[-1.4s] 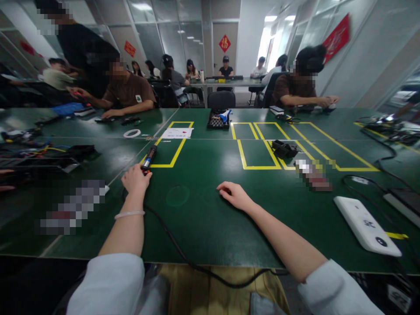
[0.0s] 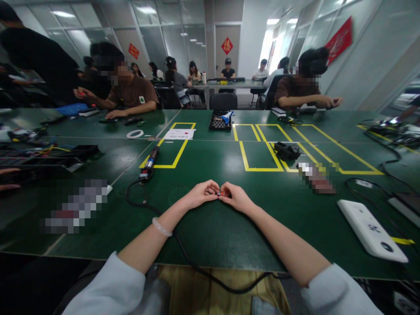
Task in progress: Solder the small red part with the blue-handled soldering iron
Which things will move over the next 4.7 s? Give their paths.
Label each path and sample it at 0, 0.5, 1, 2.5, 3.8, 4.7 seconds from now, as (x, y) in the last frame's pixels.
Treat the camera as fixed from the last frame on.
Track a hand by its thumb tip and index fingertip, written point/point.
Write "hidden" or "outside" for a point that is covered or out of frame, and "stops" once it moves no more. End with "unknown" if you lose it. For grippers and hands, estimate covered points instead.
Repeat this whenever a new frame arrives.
blue and black corded soldering iron: (150, 164) (150, 164) (150, 164) (215, 173) (225, 174) (146, 162)
left hand: (219, 198)/(218, 190) (220, 195)/(220, 192) (192, 172)/(191, 168) (212, 193)/(210, 177) (219, 194)/(219, 178) (151, 171)/(143, 167)

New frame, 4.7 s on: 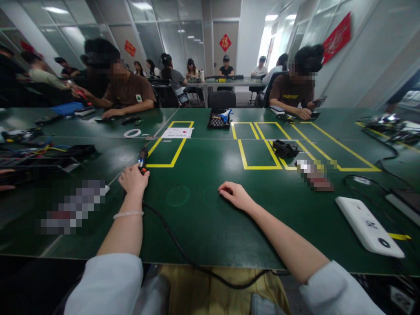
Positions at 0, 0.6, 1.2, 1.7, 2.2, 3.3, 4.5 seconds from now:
blue and black corded soldering iron: (142, 162) (142, 164) (142, 164) (142, 164) (142, 164) (147, 164) (222, 176)
left hand: (149, 170)/(140, 167) (194, 175)/(195, 173) (219, 196)/(219, 190) (219, 194)/(219, 189) (219, 192)/(219, 191) (157, 173)/(146, 168) (214, 198)/(217, 179)

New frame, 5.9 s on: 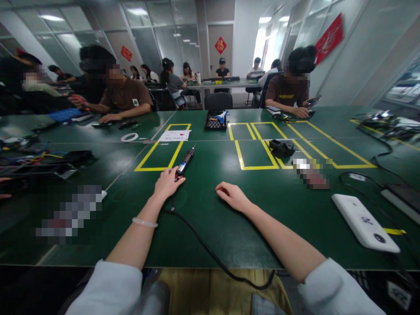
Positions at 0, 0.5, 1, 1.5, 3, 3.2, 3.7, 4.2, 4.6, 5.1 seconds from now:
blue and black corded soldering iron: (184, 164) (149, 163) (146, 165) (146, 165) (146, 165) (146, 165) (148, 163) (148, 165) (164, 165) (207, 174)
left hand: (184, 178)/(178, 168) (152, 174)/(144, 168) (165, 170)/(164, 167) (215, 196)/(219, 179) (214, 193)/(214, 193) (214, 194)/(214, 194) (160, 170)/(149, 162) (157, 173)/(146, 170) (173, 179)/(166, 171) (209, 195)/(208, 177)

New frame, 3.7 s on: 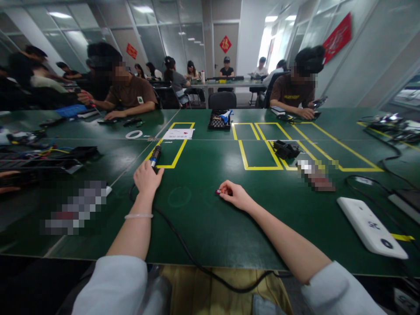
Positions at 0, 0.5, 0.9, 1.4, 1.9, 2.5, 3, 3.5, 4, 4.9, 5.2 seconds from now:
blue and black corded soldering iron: (154, 160) (153, 162) (170, 163) (213, 173) (219, 175) (217, 170) (176, 160) (149, 159) (150, 159) (147, 163) (147, 163)
left hand: (164, 167)/(154, 159) (161, 171)/(151, 167) (177, 177)/(170, 169) (213, 194)/(212, 176) (217, 196)/(217, 178) (215, 188)/(213, 173) (178, 172)/(172, 164) (153, 171)/(145, 166) (152, 168)/(148, 168) (218, 193)/(220, 186) (220, 195)/(220, 188)

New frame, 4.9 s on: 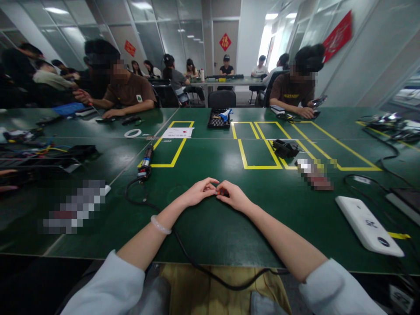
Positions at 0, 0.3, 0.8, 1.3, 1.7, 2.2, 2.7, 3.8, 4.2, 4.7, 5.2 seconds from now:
blue and black corded soldering iron: (146, 162) (146, 162) (146, 162) (146, 162) (146, 160) (160, 162) (202, 165) (218, 175) (196, 163) (161, 160) (162, 163)
left hand: (217, 192)/(219, 185) (219, 194)/(219, 187) (218, 190)/(219, 188) (185, 169)/(181, 162) (153, 171)/(143, 166) (168, 174)/(159, 170) (202, 184)/(199, 172) (220, 194)/(216, 177) (194, 179)/(189, 166) (163, 172)/(158, 166) (209, 182)/(212, 179)
right hand: (218, 197)/(217, 193) (220, 190)/(219, 189) (220, 191)/(220, 189) (219, 191)/(220, 189) (219, 192)/(220, 190) (220, 191)/(220, 188) (221, 189)/(224, 187) (223, 183)/(220, 188) (225, 183)/(224, 187) (223, 187)/(222, 191) (222, 190)/(221, 190)

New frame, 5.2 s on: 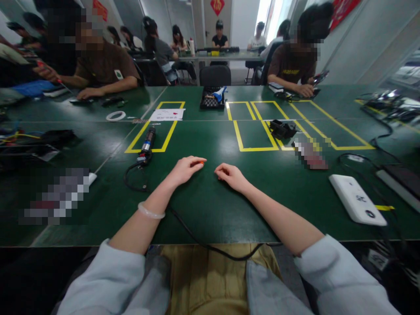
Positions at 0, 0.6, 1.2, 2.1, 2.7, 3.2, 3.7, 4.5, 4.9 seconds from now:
blue and black corded soldering iron: (147, 145) (147, 145) (147, 145) (147, 145) (150, 144) (191, 149) (217, 157) (219, 156) (219, 155)
left hand: (202, 166)/(205, 162) (218, 176)/(217, 170) (217, 176)/(218, 172) (209, 167)/(208, 167) (158, 160)/(148, 153) (194, 168)/(188, 156) (214, 179)/(213, 163) (213, 175)/(214, 160) (213, 174)/(214, 158)

